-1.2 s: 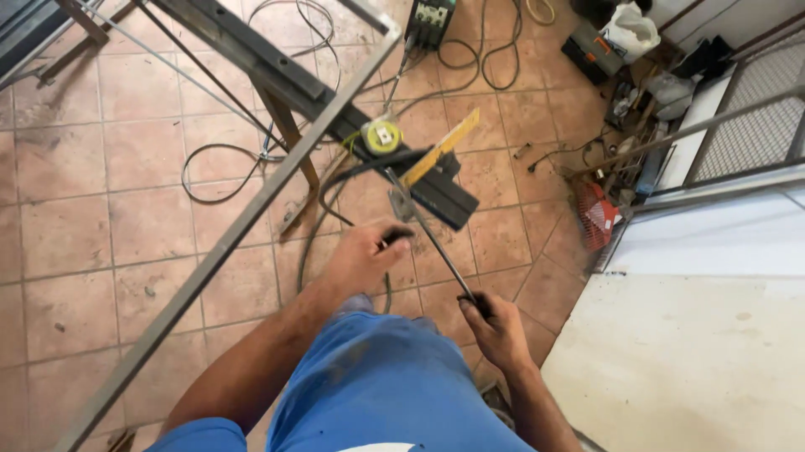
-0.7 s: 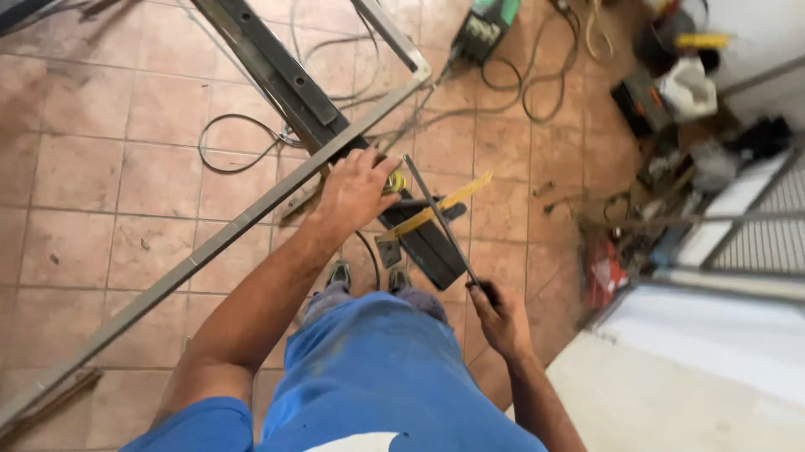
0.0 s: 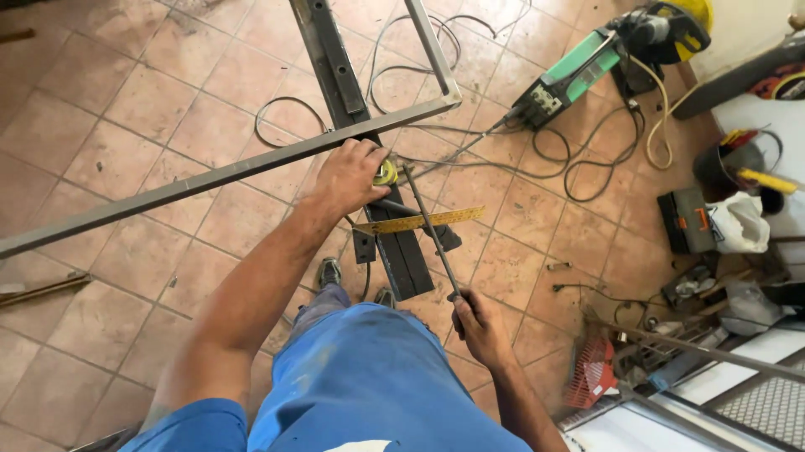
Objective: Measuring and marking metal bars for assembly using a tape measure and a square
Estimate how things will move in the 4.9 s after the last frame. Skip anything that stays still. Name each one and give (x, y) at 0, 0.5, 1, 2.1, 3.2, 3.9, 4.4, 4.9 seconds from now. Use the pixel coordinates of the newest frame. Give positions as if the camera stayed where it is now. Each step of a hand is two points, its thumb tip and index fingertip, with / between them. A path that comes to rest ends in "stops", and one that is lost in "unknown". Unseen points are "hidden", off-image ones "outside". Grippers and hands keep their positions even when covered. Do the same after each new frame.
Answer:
yellow tape measure: (384, 173) (359, 191) (353, 264) (273, 286) (299, 280) (314, 304) (239, 356) outside
try square with yellow blade: (409, 225) (409, 225) (409, 225) (318, 198) (334, 180) (347, 204) (224, 244) outside
thin dark metal rod: (431, 232) (440, 221) (407, 214) (417, 204) (407, 248) (416, 268) (300, 282) outside
left hand: (389, 190)/(385, 152) (362, 213)/(360, 177) (342, 245)/(360, 235) (279, 243)/(290, 238) (298, 236)/(305, 241) (310, 262)/(320, 268) (208, 322)/(232, 317) outside
right hand: (457, 301)/(447, 301) (463, 292)/(453, 293) (437, 271)/(429, 264) (449, 271)/(444, 264) (428, 297)/(431, 292) (424, 310)/(428, 281) (337, 318)/(337, 307) outside/(11, 431)

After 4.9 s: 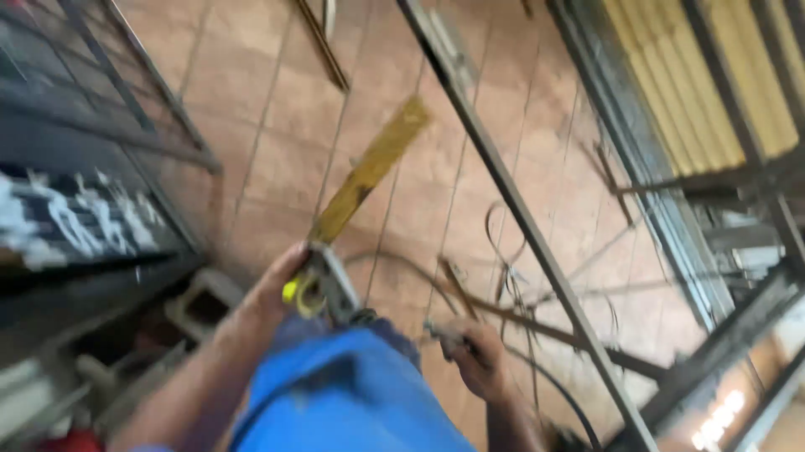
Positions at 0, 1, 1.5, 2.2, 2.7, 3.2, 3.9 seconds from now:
yellow tape measure: (299, 293) (317, 170) (322, 132) (401, 131) (369, 41) outside outside
try square with yellow blade: (358, 186) (258, 156) (357, 131) (375, 60) outside outside outside
thin dark metal rod: (447, 335) (317, 49) (400, 70) outside outside outside outside
left hand: (303, 256)/(319, 266) (253, 120)/(258, 124) (317, 125)/(332, 129) (378, 105)/(374, 106) (338, 9)/(338, 9) outside outside
right hand: (452, 344)/(442, 347) (309, 82)/(312, 90) (385, 89)/(394, 103) outside outside outside outside

